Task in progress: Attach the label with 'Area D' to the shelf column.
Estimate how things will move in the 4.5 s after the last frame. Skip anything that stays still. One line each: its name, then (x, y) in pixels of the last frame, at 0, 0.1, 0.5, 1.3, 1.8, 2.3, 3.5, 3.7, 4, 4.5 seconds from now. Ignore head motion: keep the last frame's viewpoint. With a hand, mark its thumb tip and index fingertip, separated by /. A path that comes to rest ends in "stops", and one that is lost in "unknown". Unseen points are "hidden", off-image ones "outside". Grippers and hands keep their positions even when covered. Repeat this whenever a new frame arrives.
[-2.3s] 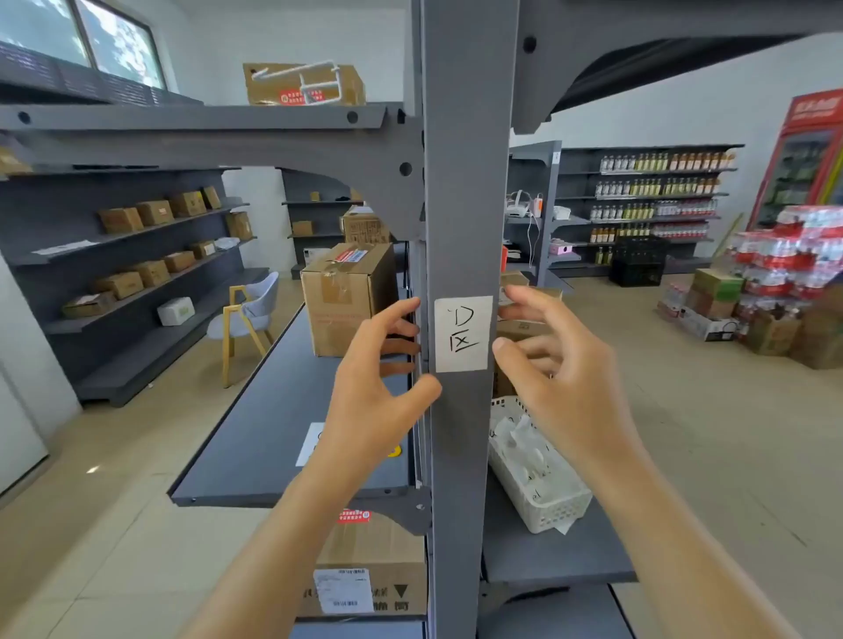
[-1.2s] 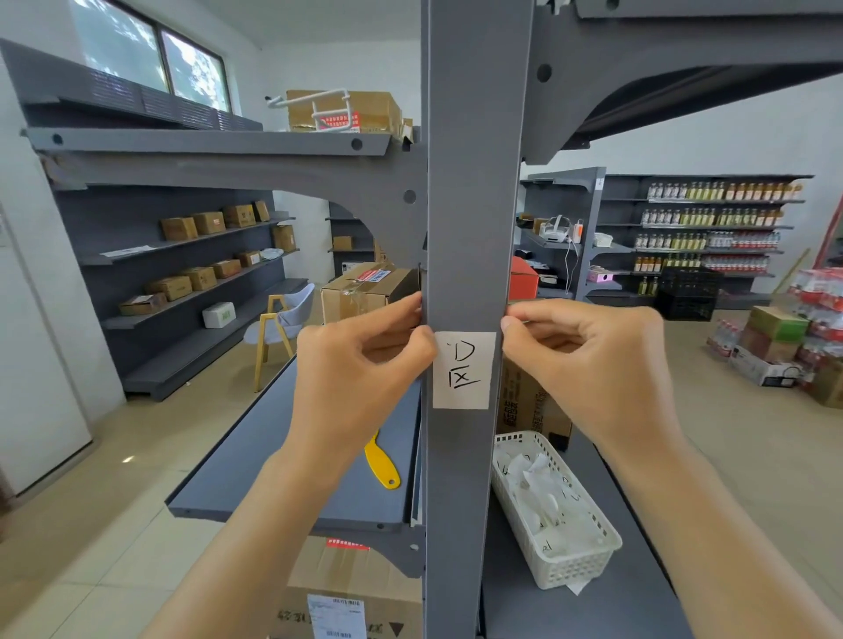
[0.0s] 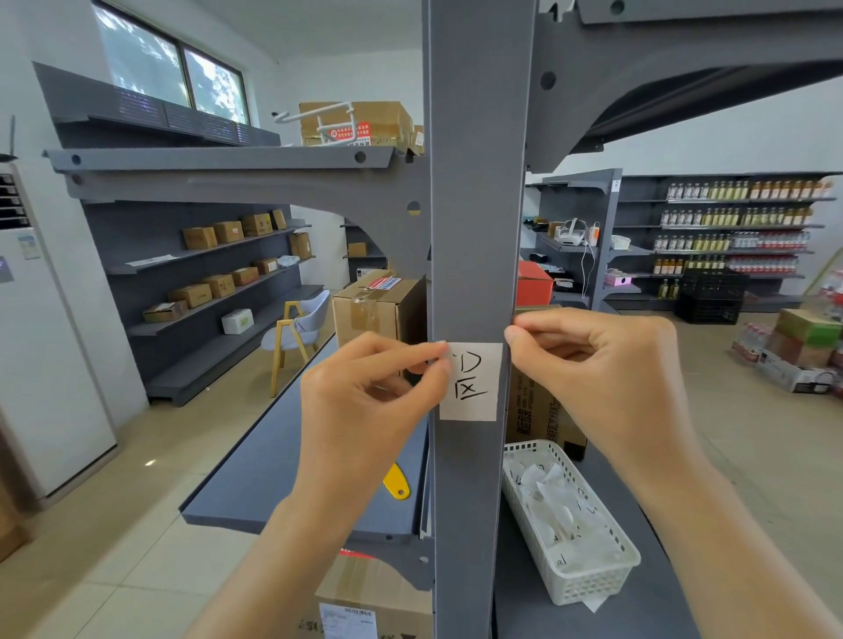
left hand: (445, 358)/(445, 342) (447, 354)/(446, 354) (445, 341)/(436, 353) (447, 339)/(435, 357) (429, 342)/(426, 363) (415, 338)/(433, 298) (444, 343)/(437, 348) (438, 339)/(432, 355) (437, 342)/(429, 367) (435, 349)/(429, 361)
right hand: (518, 331)/(513, 316) (518, 331)/(511, 316) (517, 331)/(513, 316) (516, 341)/(512, 314) (516, 340)/(511, 314) (521, 340)/(513, 316) (529, 325)/(516, 330) (526, 320)/(511, 327) (536, 321)/(512, 321) (539, 321)/(514, 323)

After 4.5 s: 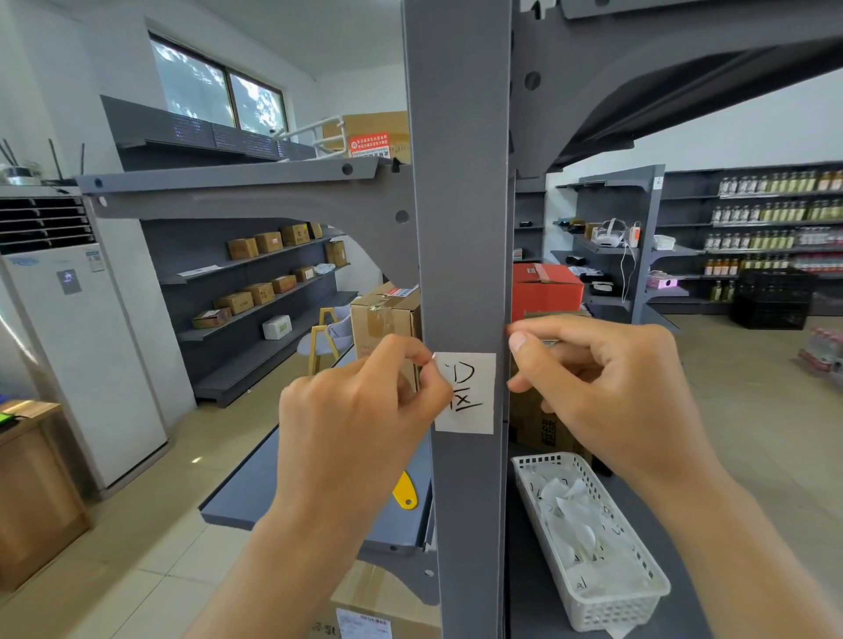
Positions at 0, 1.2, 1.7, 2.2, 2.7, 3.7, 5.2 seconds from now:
white label marked 'D区': (465, 393) (473, 393) (466, 391) (461, 406) (474, 354) (483, 364) (695, 428)
left hand: (426, 359)/(421, 371) (422, 367)/(418, 385) (472, 389)/(436, 359) (447, 385)/(443, 382) (444, 355)/(403, 297) (488, 393)/(501, 363) (655, 441)/(639, 371)
right hand: (527, 331)/(504, 332) (533, 332)/(503, 330) (510, 359)/(504, 329) (471, 402)/(473, 362) (496, 337)/(510, 293) (511, 379)/(495, 373) (686, 430)/(694, 428)

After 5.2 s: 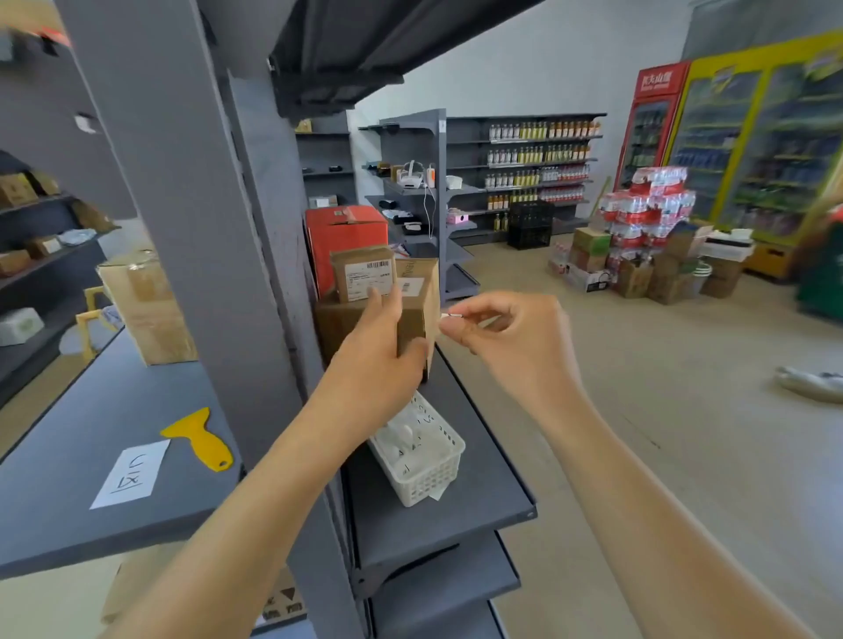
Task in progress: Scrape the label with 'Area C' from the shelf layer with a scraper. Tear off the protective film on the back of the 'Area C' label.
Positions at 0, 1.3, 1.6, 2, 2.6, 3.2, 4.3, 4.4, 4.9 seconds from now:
white label marked 'C区': (132, 474) (132, 474) (132, 474) (132, 474) (120, 486) (53, 472) (109, 441) (96, 442) (99, 435)
left hand: (423, 335)/(409, 281) (255, 371)/(283, 336) outside/(20, 363) (135, 451)/(113, 413) (141, 482)/(136, 460) (65, 482)/(68, 448) (38, 407)/(81, 415) (38, 402)/(81, 410) (79, 397)/(114, 394)
right hand: (441, 319)/(444, 316) (330, 343)/(311, 305) (58, 373)/outside (123, 419)/(95, 381) (135, 453)/(147, 432) (70, 436)/(95, 412) (125, 382)/(101, 357) (108, 383)/(104, 363) (101, 406)/(103, 384)

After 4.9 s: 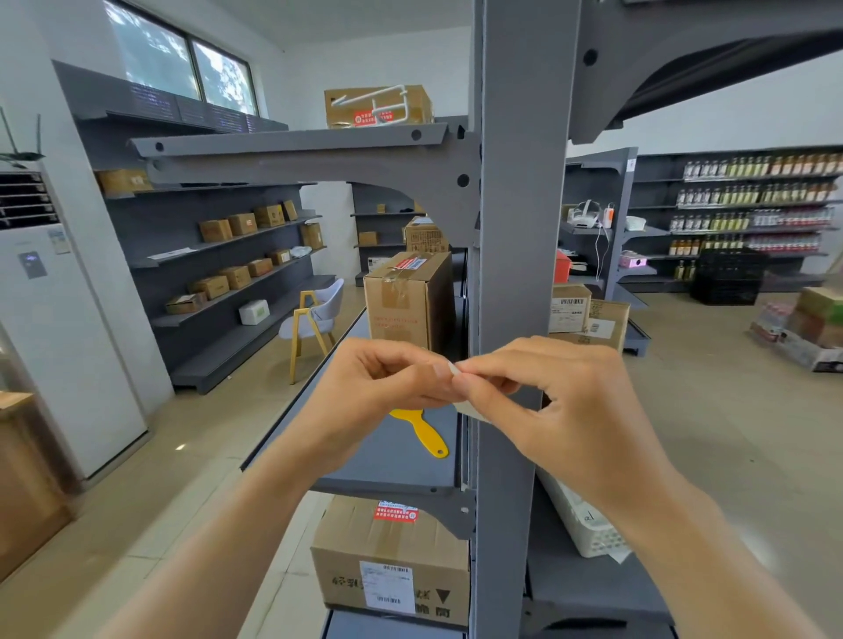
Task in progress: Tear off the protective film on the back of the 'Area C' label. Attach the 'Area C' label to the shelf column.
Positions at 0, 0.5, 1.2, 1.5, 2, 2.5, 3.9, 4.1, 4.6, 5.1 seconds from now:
white label marked 'C区': (466, 398) (462, 421) (457, 421) (456, 428) (452, 423) (498, 333) (751, 413) (715, 421) (704, 408) (718, 345)
translucent label backing film: hidden hidden hidden hidden hidden (434, 344) (643, 440) (607, 437) hidden hidden
left hand: (448, 368)/(465, 371) (445, 379)/(463, 387) (449, 386)/(466, 393) (444, 391)/(462, 403) (440, 392)/(456, 399) (402, 359)/(411, 372) (634, 418)/(642, 423) (623, 445)/(608, 446) (681, 399)/(689, 393) (692, 337)/(702, 332)
right hand: (462, 378)/(452, 363) (458, 393)/(444, 381) (464, 394)/(451, 391) (457, 401)/(452, 404) (454, 398)/(442, 404) (541, 328)/(523, 341) (798, 405)/(777, 410) (754, 413)/(736, 422) (728, 396)/(715, 403) (751, 326)/(743, 319)

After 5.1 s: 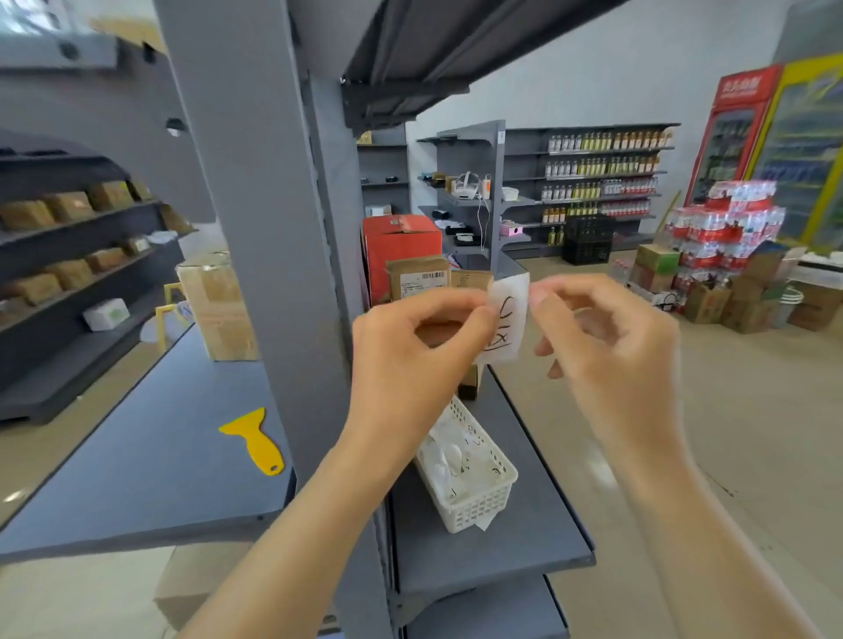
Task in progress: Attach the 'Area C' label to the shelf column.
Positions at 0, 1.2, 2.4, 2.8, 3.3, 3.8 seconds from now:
white label marked 'C区': (504, 319) (291, 355) (303, 344) (288, 348) (297, 344) (298, 345)
left hand: (487, 310)/(495, 304) (257, 301)/(252, 334) (306, 400)/(248, 322) (275, 289)/(227, 264) (295, 380)/(240, 322) (289, 347)/(242, 300)
right hand: (537, 294)/(530, 287) (301, 298)/(315, 321) (309, 393)/(363, 382) (287, 276)/(340, 292) (298, 367)/(352, 357) (309, 326)/(352, 340)

